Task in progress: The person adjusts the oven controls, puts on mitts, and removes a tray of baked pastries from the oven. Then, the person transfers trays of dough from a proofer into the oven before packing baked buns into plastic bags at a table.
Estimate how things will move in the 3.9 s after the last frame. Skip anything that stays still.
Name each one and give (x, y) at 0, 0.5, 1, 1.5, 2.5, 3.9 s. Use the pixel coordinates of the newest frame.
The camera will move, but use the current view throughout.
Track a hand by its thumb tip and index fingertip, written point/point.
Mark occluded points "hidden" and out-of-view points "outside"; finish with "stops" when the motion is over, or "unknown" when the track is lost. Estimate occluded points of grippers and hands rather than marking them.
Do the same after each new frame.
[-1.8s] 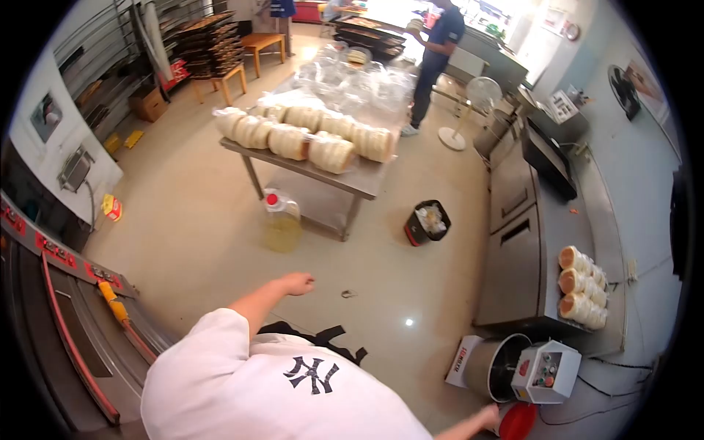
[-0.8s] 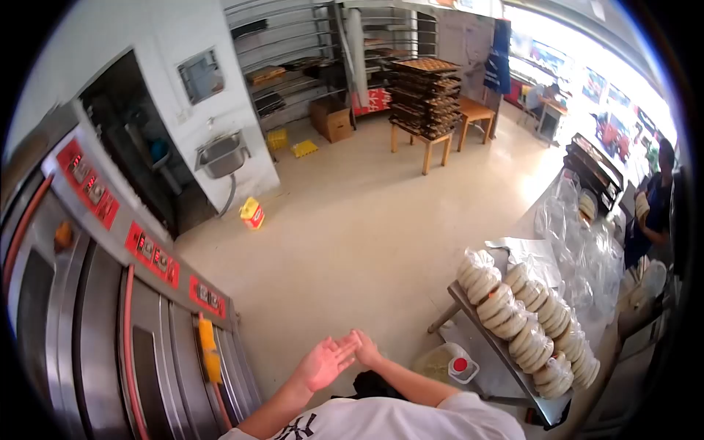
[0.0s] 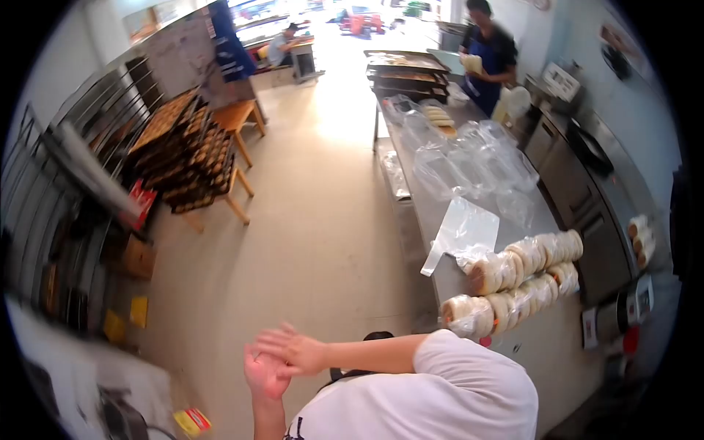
clear plastic bag of buns: (438, 117) (438, 117) (438, 117) (438, 117) (434, 109) (434, 97)
left hand: (249, 348)/(267, 334) (296, 222)/(294, 210) (303, 115)/(315, 120) (389, 89)/(392, 91) (426, 102)/(426, 108) (427, 80)/(428, 82)
right hand: (280, 366)/(263, 344) (313, 178)/(296, 191) (307, 125)/(313, 128) (435, 111)/(437, 116) (441, 105)/(442, 112) (442, 109)/(440, 112)

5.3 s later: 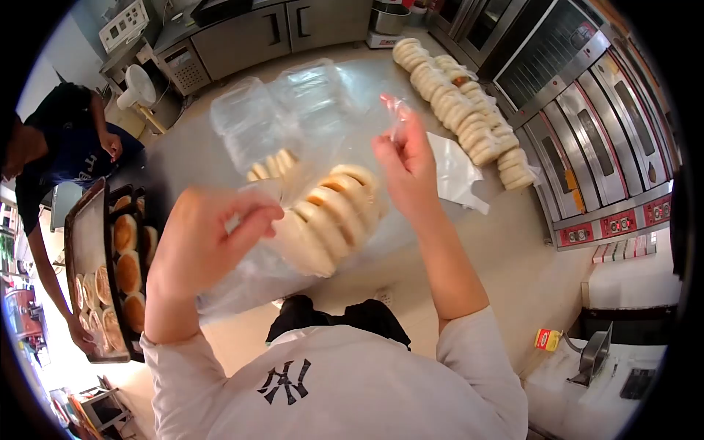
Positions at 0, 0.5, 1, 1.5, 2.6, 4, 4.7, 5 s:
clear plastic bag of buns: (328, 220) (505, 175) (486, 153) (482, 155) (483, 175) (471, 170) stops
left hand: (264, 211)/(270, 217) (467, 198)/(468, 193) (471, 183)/(476, 177) (488, 160)/(486, 170) (470, 180)/(475, 173) (454, 179)/(456, 174) (458, 197)/(454, 196) (463, 187)/(459, 185)
right hand: (378, 140)/(379, 107) (487, 178)/(485, 174) (494, 170)/(492, 156) (477, 169)/(469, 161) (466, 173)/(461, 160) (468, 153)/(468, 159) (467, 185)/(467, 185) (470, 199)/(469, 197)

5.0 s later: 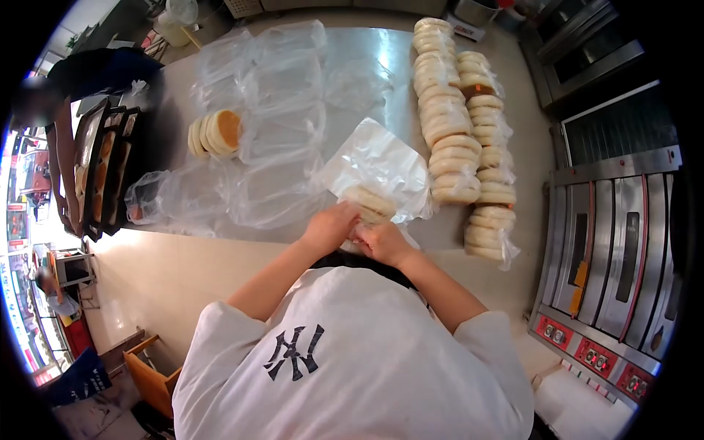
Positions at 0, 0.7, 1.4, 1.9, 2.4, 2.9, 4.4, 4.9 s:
clear plastic bag of buns: (366, 213) (365, 219) (365, 220) (363, 216) (364, 216) (366, 220) (436, 224) (446, 227)
left hand: (357, 223)/(353, 217) (369, 208)/(368, 215) (360, 222)/(362, 222) (364, 221)/(362, 221) (359, 225)/(361, 223) (362, 218)/(365, 209) (443, 218)/(429, 209) (384, 243)/(389, 223)
right hand: (358, 241)/(360, 237) (358, 229)/(363, 226) (362, 228)/(374, 218) (369, 214)/(372, 189) (372, 215)/(368, 209) (372, 216)/(368, 210) (463, 216)/(481, 202) (451, 217)/(476, 196)

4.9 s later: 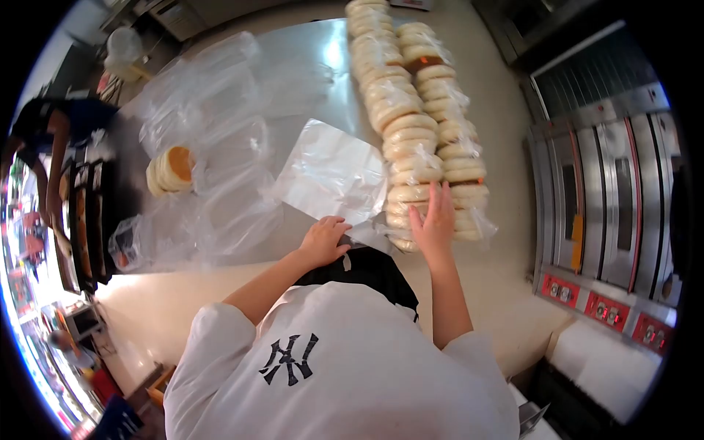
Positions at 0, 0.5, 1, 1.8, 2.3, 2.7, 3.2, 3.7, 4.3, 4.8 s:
clear plastic bag of buns: (171, 170) (171, 170) (171, 170) (171, 170) (170, 172) (160, 169) (155, 176) (156, 173) (161, 173) (163, 172)
left hand: (347, 247)/(349, 226) (298, 254)/(299, 234) (274, 264)/(274, 248) (143, 192)/(143, 188) (152, 189)/(156, 192) (143, 168)/(145, 163) (147, 178)/(146, 172) (146, 182)/(141, 173) (148, 184)/(151, 177) (158, 193)/(154, 183)
right hand: (410, 208)/(433, 182) (405, 261)/(428, 240) (317, 256)/(326, 235) (157, 162)/(174, 159) (154, 156)/(166, 157) (152, 158)/(162, 156) (147, 185)/(158, 157) (156, 181)/(167, 150) (159, 181)/(172, 151) (152, 184)/(152, 157)

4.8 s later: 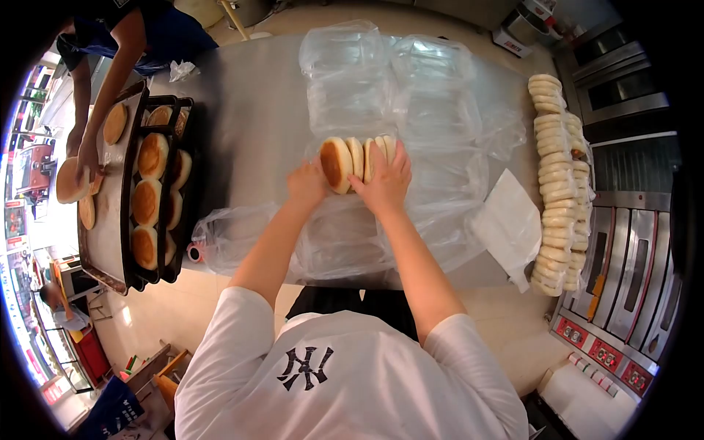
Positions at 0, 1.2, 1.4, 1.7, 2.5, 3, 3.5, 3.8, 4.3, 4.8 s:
clear plastic bag of buns: (359, 163) (368, 165) (370, 166) (372, 172) (542, 307) (538, 295) (528, 289) (521, 273) (534, 256) (543, 266)
left hand: (323, 183)/(316, 166) (334, 152)/(338, 156) (344, 148)/(351, 152) (364, 138)/(372, 142) (565, 315)/(577, 297) (528, 274)/(533, 254) (515, 264)/(517, 260) (507, 255)/(503, 244) (511, 267)/(507, 265) (541, 285)/(528, 250)
right hand: (354, 176)/(375, 144) (402, 165)/(404, 162) (402, 157)/(397, 161) (392, 124)/(387, 117) (565, 283)/(562, 268) (562, 282)/(554, 283) (552, 284)/(563, 265) (538, 289)/(544, 275) (541, 265)/(540, 261) (558, 266)/(555, 263)

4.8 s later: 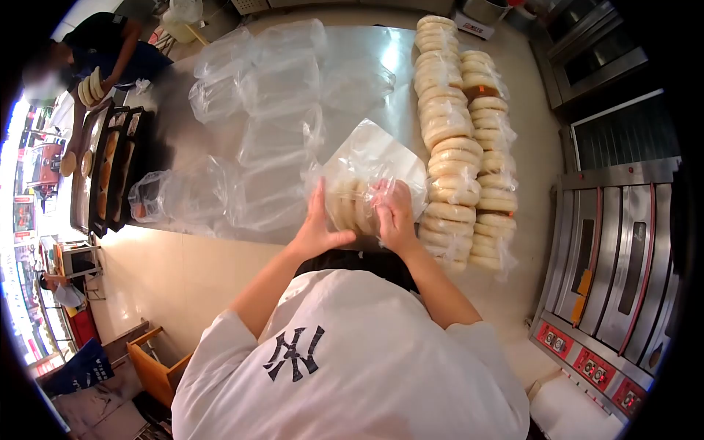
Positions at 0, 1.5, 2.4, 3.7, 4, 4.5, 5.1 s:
clear plastic bag of buns: (359, 206) (372, 206) (379, 203) (358, 217) (343, 226) (336, 221) (341, 217)
left hand: (355, 232)/(329, 186) (345, 198)/(350, 193) (373, 226)/(371, 224) (355, 242)/(356, 226) (350, 251)/(346, 223) (348, 230)/(353, 222) (340, 232)/(346, 226)
right hand: (379, 204)/(375, 201) (378, 227)/(411, 190) (399, 204)/(396, 195) (371, 226)/(374, 200) (358, 222)/(355, 211) (367, 230)/(352, 210) (346, 228)/(348, 220)

